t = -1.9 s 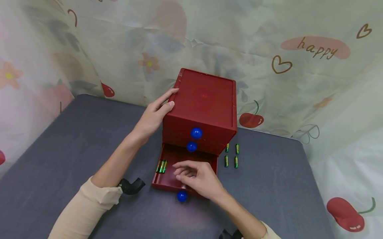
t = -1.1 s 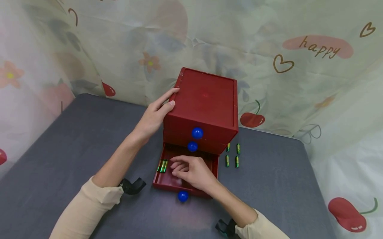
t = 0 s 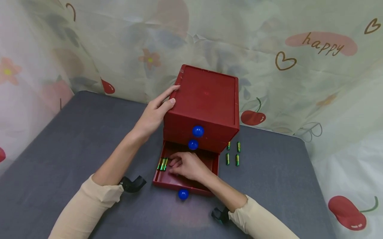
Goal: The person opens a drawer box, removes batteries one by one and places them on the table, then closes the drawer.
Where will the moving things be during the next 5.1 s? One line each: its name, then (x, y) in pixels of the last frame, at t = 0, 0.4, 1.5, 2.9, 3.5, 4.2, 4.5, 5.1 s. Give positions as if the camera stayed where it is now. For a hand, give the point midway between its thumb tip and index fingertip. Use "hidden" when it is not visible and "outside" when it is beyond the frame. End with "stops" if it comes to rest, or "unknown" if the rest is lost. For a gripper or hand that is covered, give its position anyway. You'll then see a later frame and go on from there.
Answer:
green and gold battery: (165, 164) (165, 164) (168, 163) (179, 164) (190, 167) (204, 168) (211, 167) (221, 170)
right hand: (170, 163) (168, 163) (168, 163) (179, 165) (190, 166) (203, 167) (210, 166) (220, 168)

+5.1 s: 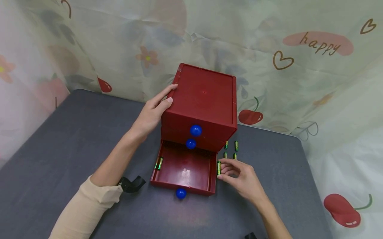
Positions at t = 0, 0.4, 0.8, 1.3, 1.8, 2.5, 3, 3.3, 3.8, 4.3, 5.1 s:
green and gold battery: (219, 169) (223, 169) (226, 171) (227, 174) stops
right hand: (218, 167) (221, 168) (224, 170) (226, 172) (224, 173) (224, 174) (224, 173) (225, 171) (225, 167) (219, 165) (203, 164)

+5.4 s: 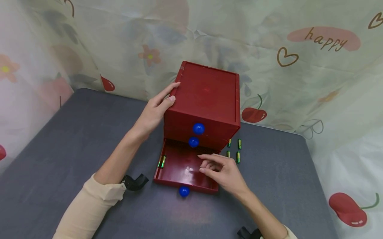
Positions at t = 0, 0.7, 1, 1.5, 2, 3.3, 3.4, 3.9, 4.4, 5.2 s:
green and gold battery: (163, 162) (163, 162) (163, 162) (163, 162) (163, 162) (164, 161) (164, 161) (165, 160) (165, 160) (174, 161)
right hand: (200, 163) (183, 162) (177, 160) (170, 160) (167, 160) (164, 160) (165, 160) (165, 160) (166, 161) (174, 162)

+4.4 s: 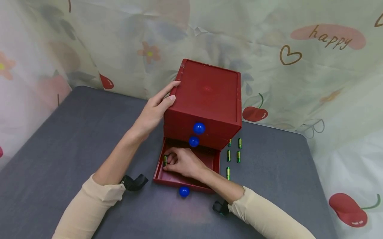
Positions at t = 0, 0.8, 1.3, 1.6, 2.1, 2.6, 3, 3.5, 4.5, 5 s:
green and gold battery: (165, 161) (174, 162) (181, 163) (186, 164) (196, 164) (207, 165) (216, 167) (227, 170) (240, 175) (240, 175)
right hand: (165, 161) (174, 162) (181, 163) (186, 163) (196, 163) (206, 164) (214, 166) (224, 168) (237, 173) (237, 173)

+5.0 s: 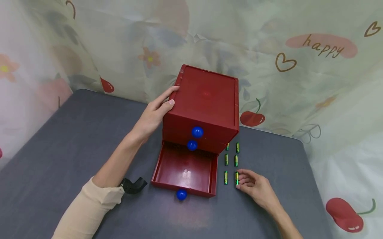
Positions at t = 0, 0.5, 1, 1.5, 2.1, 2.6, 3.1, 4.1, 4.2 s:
right hand: (235, 177) (234, 176) (234, 176) (232, 177) (221, 186) (207, 195) (194, 201) (180, 198) (180, 197)

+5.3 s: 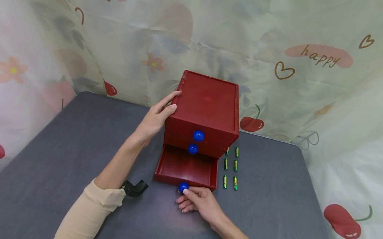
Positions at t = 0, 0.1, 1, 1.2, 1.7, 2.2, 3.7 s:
red drawer with blue knob: (187, 167) (187, 167) (189, 160) (189, 159) (190, 157) stops
right hand: (182, 189) (183, 188) (185, 175) (186, 172) (186, 166) (187, 163) (189, 161)

